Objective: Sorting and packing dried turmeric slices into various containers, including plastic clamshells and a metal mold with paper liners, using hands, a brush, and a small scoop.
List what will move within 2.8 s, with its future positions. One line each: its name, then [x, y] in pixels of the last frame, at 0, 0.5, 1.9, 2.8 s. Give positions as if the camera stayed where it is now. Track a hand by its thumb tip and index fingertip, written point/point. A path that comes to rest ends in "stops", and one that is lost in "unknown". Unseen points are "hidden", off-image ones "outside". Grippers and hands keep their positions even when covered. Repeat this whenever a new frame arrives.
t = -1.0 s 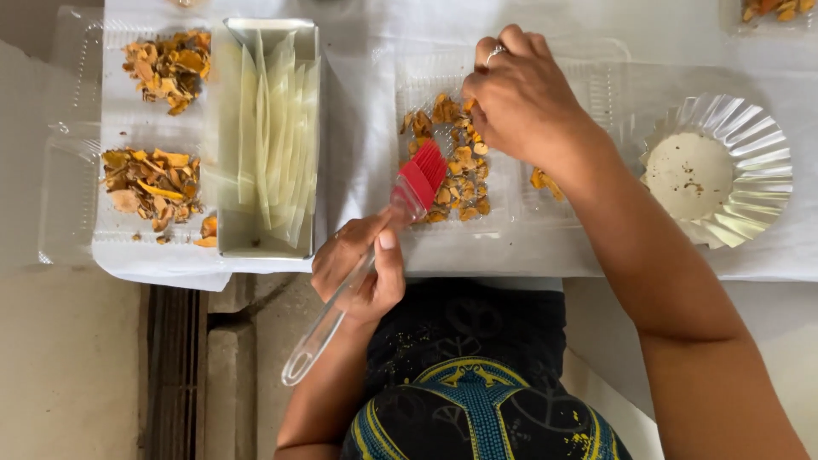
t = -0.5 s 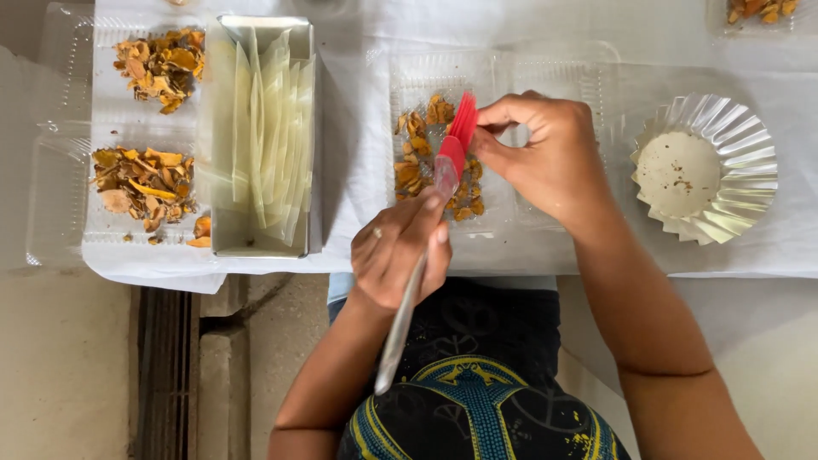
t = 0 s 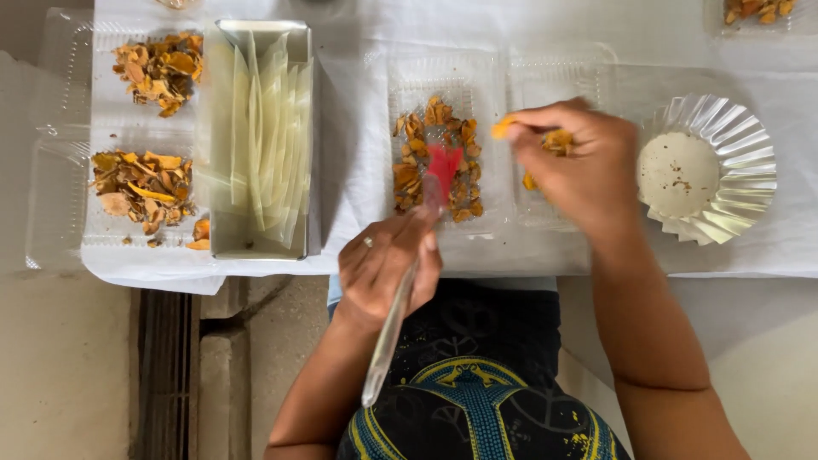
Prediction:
red silicone brush with clear handle: [413, 262] [369, 254] [374, 235] [405, 248]
left hand: [424, 232]/[428, 217] [383, 230]/[380, 211] [390, 203]/[387, 200] [423, 225]/[418, 221]
right hand: [512, 134]/[510, 116] [460, 120]/[466, 109] [551, 165]/[553, 156] [458, 122]/[458, 115]

